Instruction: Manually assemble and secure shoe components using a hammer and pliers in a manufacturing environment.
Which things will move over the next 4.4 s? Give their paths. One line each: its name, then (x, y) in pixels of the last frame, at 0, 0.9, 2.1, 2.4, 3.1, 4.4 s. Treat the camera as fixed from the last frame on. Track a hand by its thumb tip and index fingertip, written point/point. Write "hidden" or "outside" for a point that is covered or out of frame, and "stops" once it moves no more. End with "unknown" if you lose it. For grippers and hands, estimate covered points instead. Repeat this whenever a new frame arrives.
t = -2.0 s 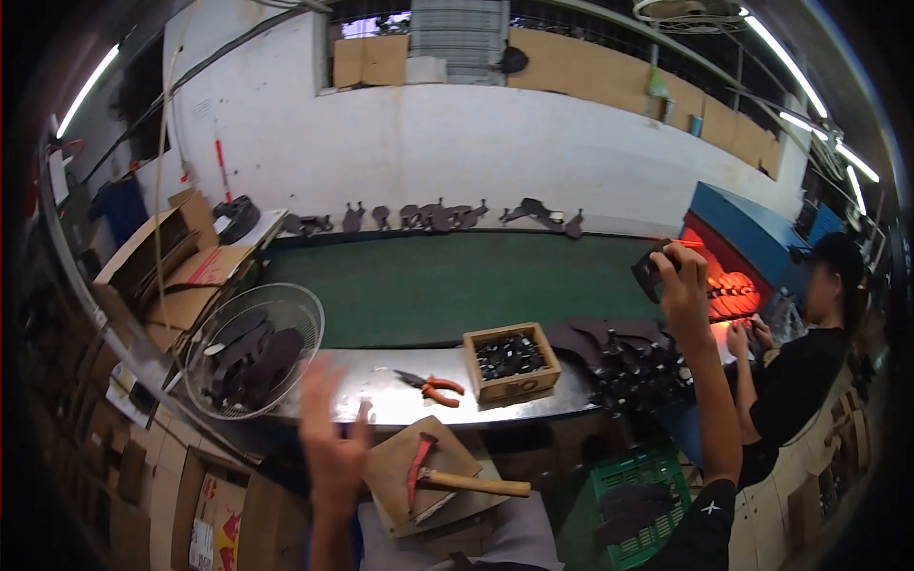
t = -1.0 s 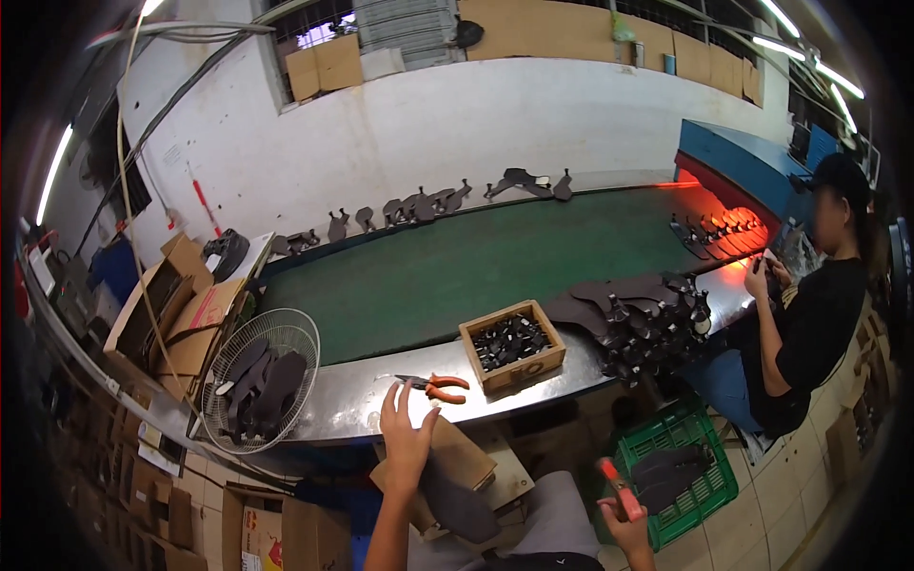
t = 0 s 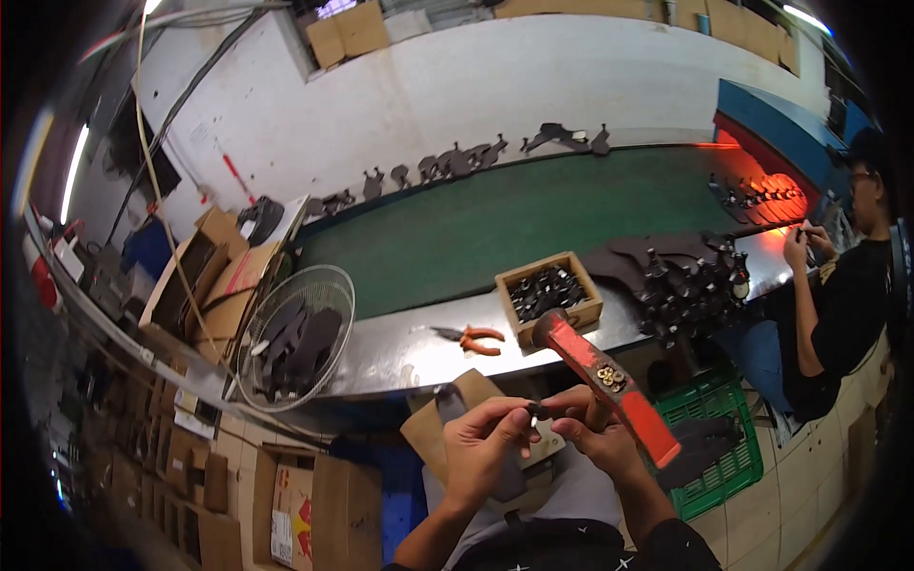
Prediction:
red-headed hammer with wooden handle: (606, 393) (453, 380) (477, 387) (462, 408) (531, 434) (491, 432)
dark high-heel shoe sole: (488, 454) (495, 461) (493, 465) (493, 468) (502, 467) (494, 541)
small black heel tip: (537, 413) (460, 402) (461, 404) (458, 409) (468, 410) (497, 488)
left hand: (521, 414)/(529, 402) (465, 412)/(455, 401) (467, 411)/(463, 401) (466, 415)/(462, 404) (477, 431)/(423, 389) (493, 500)/(513, 505)
right hand: (550, 427)/(548, 409) (463, 399)/(463, 390) (484, 422)/(480, 403) (490, 435)/(479, 402) (514, 458)/(507, 432) (501, 476)/(474, 487)

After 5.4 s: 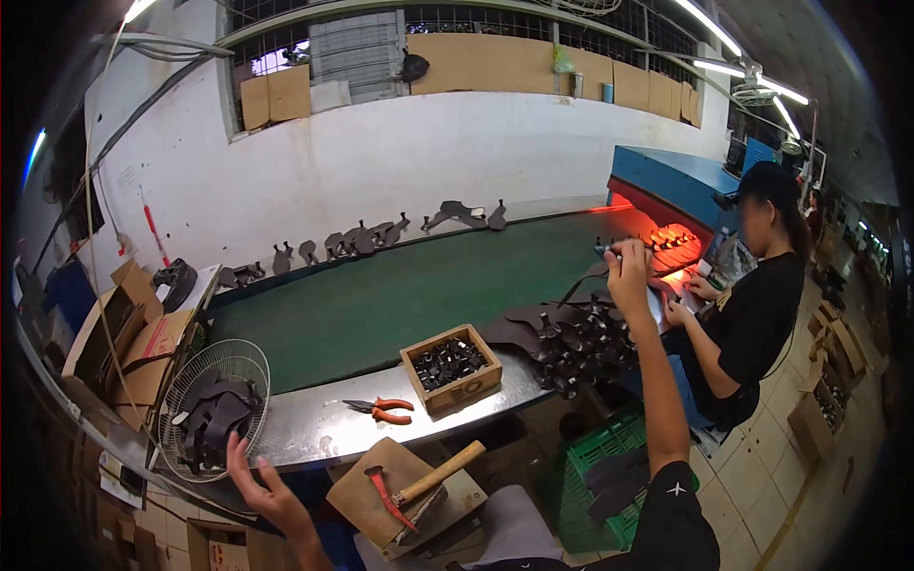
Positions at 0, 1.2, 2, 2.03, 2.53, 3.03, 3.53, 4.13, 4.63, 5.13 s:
red-headed hammer with wooden handle: (417, 488) (550, 525) (545, 484) (545, 480) (506, 444) (463, 481) (448, 473) (425, 452) (377, 452) (381, 464)
dark high-heel shoe sole: (593, 270) (414, 506) (414, 506) (414, 506) (414, 506) (414, 506) (414, 506) (405, 497) (428, 515) (430, 523)
small black heel tip: hidden hidden hidden hidden (451, 473) (435, 534) (428, 518) (410, 473) hidden hidden
left hand: (261, 460)/(244, 440) (371, 406)/(363, 388) (421, 348)/(417, 347) (423, 342)/(419, 343) (444, 478)/(442, 473) (418, 539)/(443, 542) (429, 528)/(414, 511) (362, 459)/(342, 450) (392, 470)/(383, 457) (397, 476)/(389, 463)
right hand: (605, 263)/(608, 257) (534, 529)/(531, 521) (526, 487)/(519, 486) (526, 483)/(520, 486) (466, 477)/(449, 465) (439, 532)/(432, 523) (436, 519)/(429, 512) (416, 480)/(411, 469) (400, 462)/(390, 452) (410, 467)/(396, 457)

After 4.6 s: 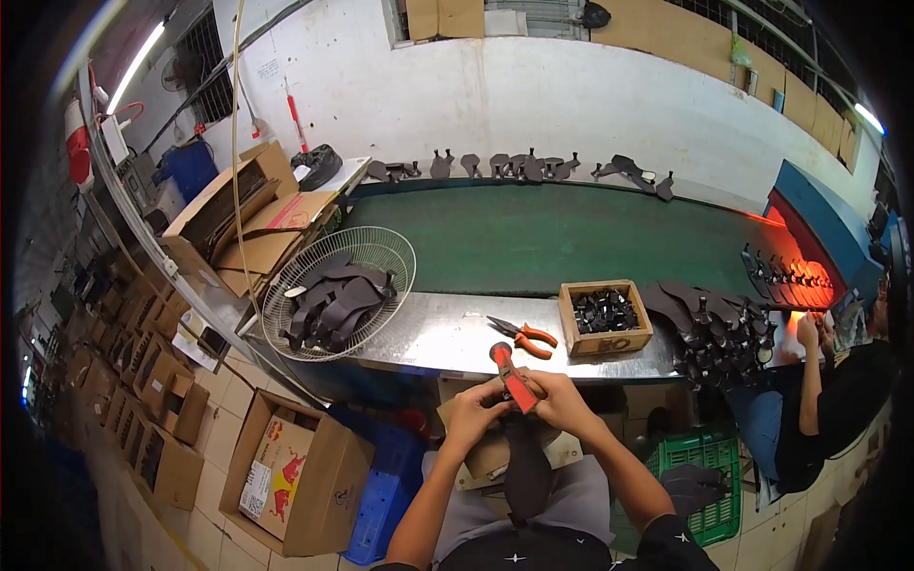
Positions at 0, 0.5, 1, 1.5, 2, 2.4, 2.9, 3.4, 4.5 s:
red-headed hammer with wooden handle: (514, 381) (514, 395) (512, 390) (512, 396) (512, 394) (527, 385) (554, 397) (555, 405) (535, 433)
dark high-heel shoe sole: (524, 460) (522, 469) (524, 469) (524, 470) (524, 469) (523, 467) (522, 467) (526, 465) (505, 478)
left hand: (510, 403)/(505, 388) (512, 411)/(509, 396) (513, 409)/(511, 394) (513, 408)/(508, 389) (513, 407)/(508, 392) (514, 406)/(509, 394) (515, 413)/(513, 398) (522, 420)/(499, 376) (472, 415)/(459, 426)
right hand: (526, 398)/(520, 385) (533, 406)/(524, 392) (530, 402)/(523, 388) (534, 404)/(522, 390) (533, 405)/(525, 393) (531, 401)/(530, 390) (554, 427)/(552, 394) (555, 429)/(549, 409) (602, 421)/(584, 423)

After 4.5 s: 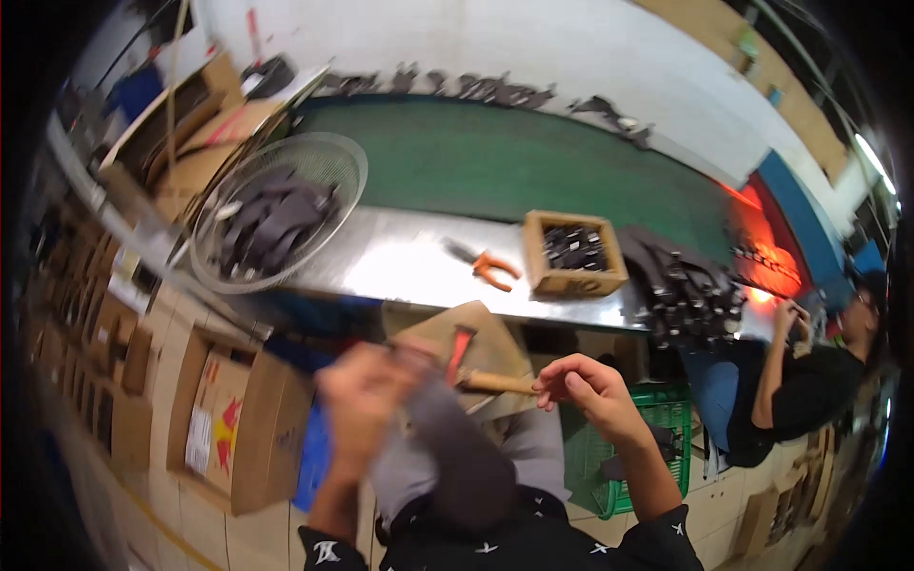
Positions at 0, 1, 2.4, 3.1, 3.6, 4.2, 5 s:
red-headed hammer with wooden handle: (486, 380) (486, 380) (664, 387) (572, 380) (511, 335) (497, 323) (554, 359)
dark high-heel shoe sole: (454, 443) (435, 457) hidden hidden hidden hidden hidden
dark high-heel shoe sole: hidden hidden (483, 430) (447, 412) (465, 420) (464, 421) (487, 428)
small black heel tip: hidden hidden (559, 301) (495, 413) (469, 376) (461, 352) (483, 403)
left hand: (412, 365)/(396, 377) (485, 439)/(453, 380) (556, 304)/(558, 291) (430, 345)/(413, 321) (457, 371)/(450, 352) (468, 369)/(443, 333) (501, 426)/(476, 379)
right hand: (568, 377)/(543, 375) (544, 412)/(533, 347) (621, 383)/(616, 370) (511, 417)/(503, 409) (480, 367)/(476, 370) (470, 349)/(468, 343) (492, 409)/(488, 389)

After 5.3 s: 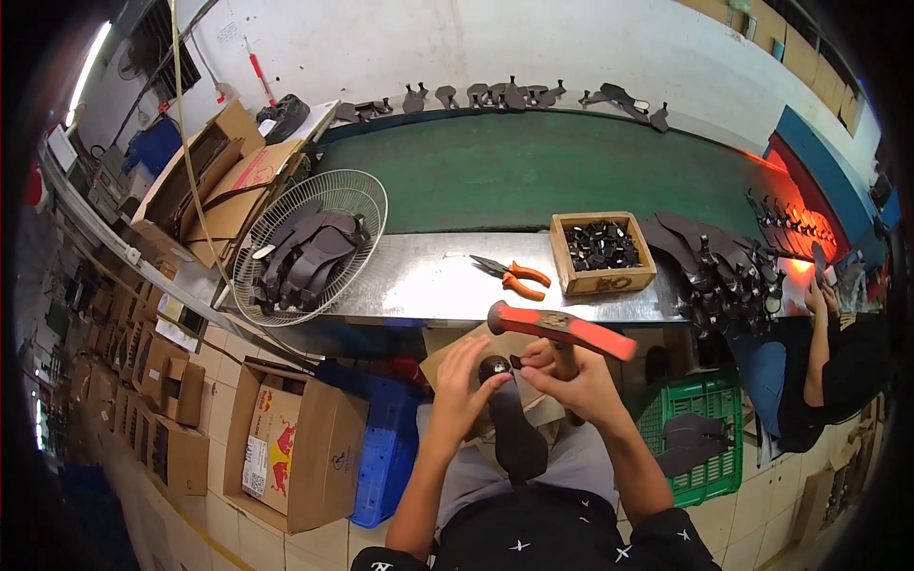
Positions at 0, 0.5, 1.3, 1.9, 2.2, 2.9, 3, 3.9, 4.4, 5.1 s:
red-headed hammer with wooden handle: (563, 343) (510, 335) (505, 347) (541, 350) (523, 355) (613, 374) (552, 356) (510, 390) (537, 379) (537, 379)
dark high-heel shoe sole: (514, 425) (520, 420) (522, 427) (519, 421) (521, 424) (514, 419) (521, 431) (539, 463) (554, 504) (567, 529)
small black heel tip: (516, 363) (497, 347) (497, 351) (497, 353) (495, 354) (491, 356) (495, 362) (531, 410) (558, 446) (573, 481)
left hand: (505, 375)/(488, 342) (496, 357)/(490, 343) (501, 361)/(493, 342) (501, 361)/(500, 348) (500, 360)/(499, 345) (498, 377)/(479, 328) (505, 377)/(497, 353) (539, 443)/(542, 455) (565, 461)/(574, 483) (577, 498)/(583, 515)
right hand: (525, 376)/(525, 358) (508, 353)/(505, 339) (513, 359)/(508, 343) (547, 384)/(545, 352) (533, 384)/(531, 361) (563, 391)/(551, 369) (557, 388)/(544, 361) (550, 396)/(536, 376) (578, 429)/(538, 448) (605, 466)/(551, 488)

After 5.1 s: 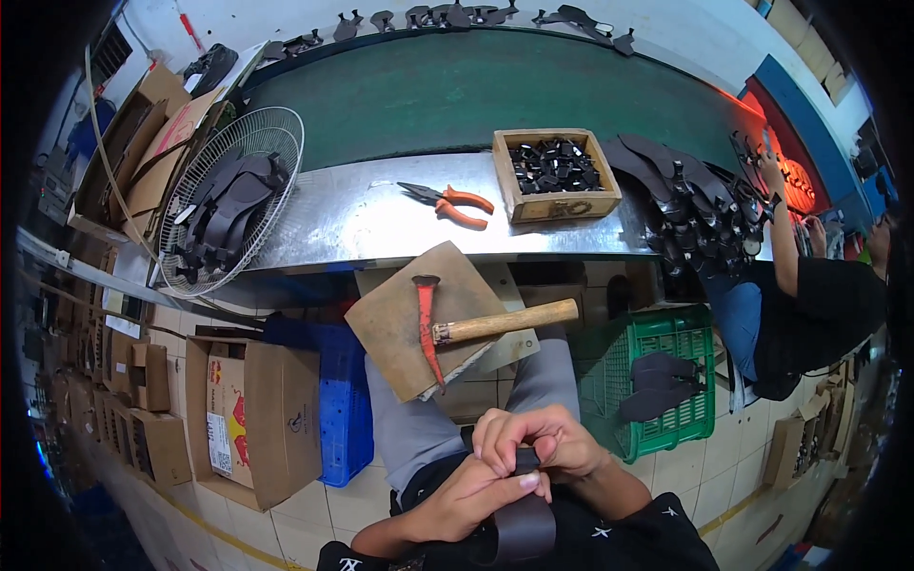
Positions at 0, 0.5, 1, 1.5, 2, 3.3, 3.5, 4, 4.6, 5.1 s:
red-headed hammer with wooden handle: (474, 327) (474, 327) (474, 327) (474, 327) (474, 327) (619, 423) (613, 402) (661, 376) (706, 337) (519, 290)
dark high-heel shoe sole: (523, 514) (527, 509) (526, 509) (516, 492) hidden hidden hidden hidden hidden hidden
dark high-heel shoe sole: hidden hidden hidden hidden hidden (445, 390) (445, 390) (445, 390) (445, 390) (436, 367)
small black heel tip: (526, 458) (532, 449) (531, 451) (511, 427) hidden hidden hidden hidden hidden hidden
small black heel tip: hidden hidden hidden hidden hidden hidden hidden hidden (568, 356) (470, 331)
left hand: (533, 477)/(542, 493) (538, 469)/(546, 488) (534, 468)/(545, 487) (522, 447)/(535, 466) (134, 265)/(126, 273) (437, 260)/(403, 229) (532, 169)/(538, 162) (518, 169)/(522, 161) (551, 359)/(554, 335) (421, 282)/(397, 263)
right hand: (562, 450)/(499, 467) (567, 439)/(513, 460) (568, 433)/(512, 459) (656, 429)/(631, 422) (754, 259)/(758, 259) (584, 427)/(583, 427) (584, 421)/(580, 420) (617, 393)/(614, 372) (616, 380)/(620, 328) (475, 341)/(474, 325)

